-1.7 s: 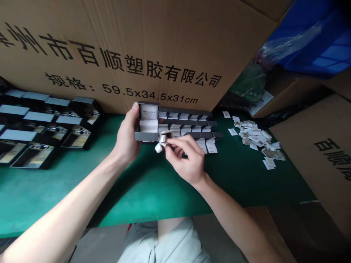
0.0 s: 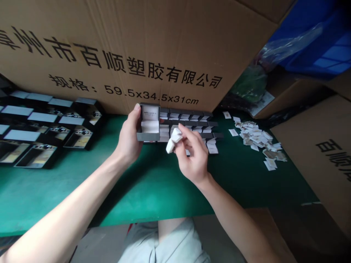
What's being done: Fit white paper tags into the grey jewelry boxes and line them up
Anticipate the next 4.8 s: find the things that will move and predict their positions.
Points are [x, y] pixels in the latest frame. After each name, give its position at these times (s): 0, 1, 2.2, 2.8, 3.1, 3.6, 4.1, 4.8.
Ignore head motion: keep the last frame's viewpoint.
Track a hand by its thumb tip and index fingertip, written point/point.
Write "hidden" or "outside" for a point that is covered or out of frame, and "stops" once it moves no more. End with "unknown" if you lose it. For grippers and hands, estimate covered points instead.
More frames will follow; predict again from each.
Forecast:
grey jewelry box with white lining: [149, 123] [160, 131] [163, 126] [163, 126] [164, 126] [166, 126] [164, 123] [168, 126]
white slotted box insert: [174, 140] [170, 137] [165, 140] [166, 142] [169, 142] [177, 138] [171, 136] [176, 140]
left hand: [138, 103]/[155, 113] [158, 113]/[163, 130] [160, 118]/[158, 132] [162, 119]/[161, 132] [163, 121]/[162, 131] [169, 129]/[167, 116] [166, 126]/[165, 112] [173, 134]/[169, 115]
right hand: [179, 143]/[177, 128] [176, 140]/[171, 131] [166, 146]/[165, 131] [166, 153]/[169, 135] [167, 150]/[167, 132] [167, 143]/[173, 127] [173, 141]/[171, 128] [170, 144]/[174, 131]

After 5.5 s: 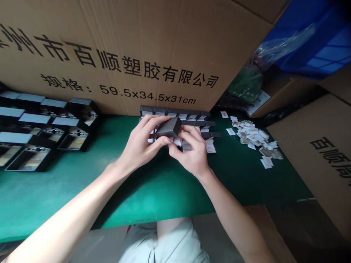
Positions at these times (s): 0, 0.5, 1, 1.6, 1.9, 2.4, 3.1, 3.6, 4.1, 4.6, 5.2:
white slotted box insert: [177, 141] [177, 140] [175, 140] [173, 139] [170, 136] [169, 132] [164, 134] stops
left hand: [173, 139]/[171, 118] [173, 137]/[168, 117] [171, 134]/[168, 118] [171, 130]/[168, 120] [166, 125]/[163, 112] [167, 136]/[165, 110] [159, 139]/[164, 114] [171, 143]/[167, 109] [161, 140]/[165, 110] stops
right hand: [171, 141]/[169, 137] [171, 142]/[171, 137] [167, 142]/[168, 135] [173, 145]/[171, 133] [175, 137]/[171, 135] [176, 135]/[174, 131] [173, 140]/[167, 136] [173, 140]/[168, 137] [171, 142]/[165, 138] [170, 145]/[165, 143] [168, 145]/[163, 143]

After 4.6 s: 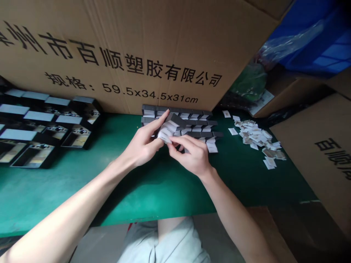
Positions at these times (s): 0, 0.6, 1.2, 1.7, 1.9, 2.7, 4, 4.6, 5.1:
grey jewelry box with white lining: [171, 128] [171, 128] [171, 123] [172, 124] [172, 124] [173, 122] [175, 129] [177, 127] [176, 123]
white slotted box insert: [166, 134] [166, 134] [169, 130] [170, 130] [169, 130] [171, 129] [174, 136] [176, 134] [176, 132]
left hand: [162, 141]/[168, 110] [163, 141]/[169, 111] [162, 133]/[166, 107] [166, 137]/[167, 108] [161, 136]/[168, 110] [166, 135]/[167, 105] [174, 129]/[176, 123] [178, 137]/[178, 123] [175, 134]/[174, 120]
right hand: [172, 144]/[167, 141] [170, 144]/[165, 142] [174, 139]/[171, 134] [176, 136]/[174, 134] [173, 139]/[171, 136] [176, 137]/[177, 133] [182, 132]/[180, 128] [185, 130]/[183, 121] [180, 134]/[184, 119]

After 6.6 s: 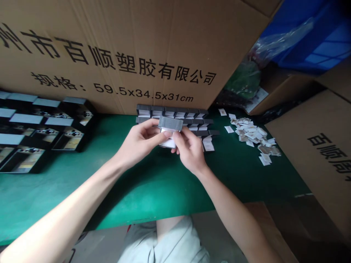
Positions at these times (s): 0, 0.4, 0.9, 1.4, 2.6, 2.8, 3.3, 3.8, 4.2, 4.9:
grey jewelry box with white lining: [169, 131] [166, 131] [167, 131] [165, 121] [170, 137] [170, 138] [173, 143] stops
white slotted box insert: [168, 140] [167, 138] [167, 138] [164, 129] [168, 141] [167, 141] [170, 148] hidden hidden [172, 148]
left hand: [172, 135]/[171, 128] [171, 134]/[168, 127] [170, 135]/[167, 127] [161, 122]/[159, 119] unknown
right hand: [174, 133]/[169, 130] [177, 132]/[171, 126] [175, 133]/[170, 126] [177, 135]/[177, 128] [173, 145]/[171, 150] [175, 148]/[172, 152] [177, 154]/[173, 157] [175, 154]/[171, 157] [168, 157]/[165, 160] [26, 170]/[31, 171]

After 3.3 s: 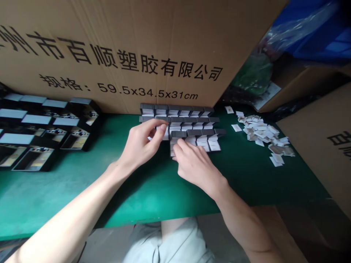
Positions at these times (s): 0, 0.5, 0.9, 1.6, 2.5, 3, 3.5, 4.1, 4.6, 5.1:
grey jewelry box with bare interior: [30, 153] [30, 153] [30, 153] [30, 153] [39, 164] [168, 125] [157, 122] [159, 125] stops
left hand: [166, 126]/[168, 128] [164, 130]/[167, 129] [161, 129]/[165, 129] [157, 132]/[162, 133] [165, 141]/[152, 153] [157, 115]/[163, 135] [154, 113]/[174, 136] [156, 117]/[176, 130] stops
right hand: [181, 153]/[177, 156] [180, 154]/[175, 157] [171, 156]/[168, 159] [35, 169]/[40, 170] [36, 145]/[40, 131] [181, 120]/[177, 105] [240, 109]/[247, 90] [228, 121]/[231, 116] [231, 121]/[234, 118] [233, 122]/[237, 118]

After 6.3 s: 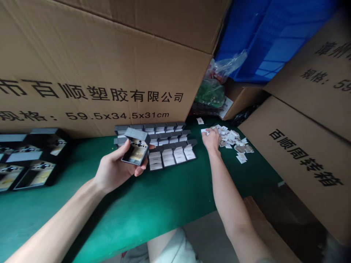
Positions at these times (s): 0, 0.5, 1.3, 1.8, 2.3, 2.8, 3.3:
white paper tag: [205, 131] [205, 126] [148, 145] [141, 149] [141, 149] [141, 150] [139, 148]
left hand: [130, 139]/[151, 148] [130, 139]/[150, 149] [134, 141]/[143, 143] [143, 159]/[143, 155] [146, 159]/[143, 156] [146, 157]/[143, 155] [145, 155]/[143, 152]
right hand: [207, 133]/[206, 130] [209, 130]/[206, 126] [151, 153]/[155, 150] [149, 161]/[142, 158] [146, 164]/[137, 159] [144, 166]/[136, 156] [150, 159]/[142, 156]

